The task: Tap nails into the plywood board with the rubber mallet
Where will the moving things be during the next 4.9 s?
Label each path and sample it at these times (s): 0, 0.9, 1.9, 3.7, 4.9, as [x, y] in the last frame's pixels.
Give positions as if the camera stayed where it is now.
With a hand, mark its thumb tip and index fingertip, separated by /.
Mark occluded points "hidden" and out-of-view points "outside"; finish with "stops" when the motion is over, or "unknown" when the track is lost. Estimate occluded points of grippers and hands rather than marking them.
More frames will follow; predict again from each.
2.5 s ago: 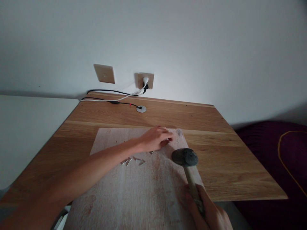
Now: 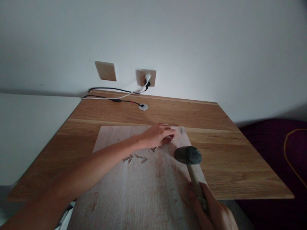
black rubber mallet with wooden handle: [190, 166] [190, 166] [190, 166] [198, 160] [189, 149]
left hand: [171, 139]/[172, 141] [172, 139]/[173, 142] [172, 137]/[175, 139] [171, 138]/[178, 136] [171, 137]/[178, 134]
right hand: [193, 191]/[190, 186] [192, 191]/[191, 186] [192, 190]/[190, 187] [197, 181]/[195, 178] [187, 168]/[185, 167]

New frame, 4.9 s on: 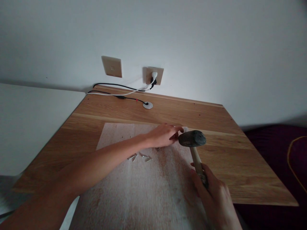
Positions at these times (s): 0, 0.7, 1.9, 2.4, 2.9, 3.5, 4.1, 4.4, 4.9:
left hand: [176, 137]/[183, 134] [176, 139]/[179, 137] [177, 140]/[176, 140] stops

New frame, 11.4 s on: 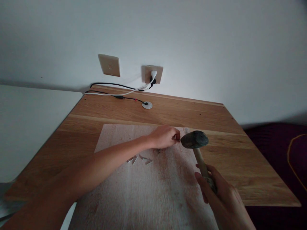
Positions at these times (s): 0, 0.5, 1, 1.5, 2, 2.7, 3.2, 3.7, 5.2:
black rubber mallet with wooden handle: [197, 151] [201, 151] [201, 151] [204, 152] [200, 151] [201, 150] [200, 152] [207, 149] [198, 150]
right hand: [198, 171]/[195, 169] [199, 171]/[196, 168] [200, 171]/[197, 170] [204, 171]/[201, 168] [201, 171]/[198, 169] [203, 167]/[197, 165] [205, 168]/[198, 166] [208, 168]/[203, 164] [200, 171]/[197, 167]

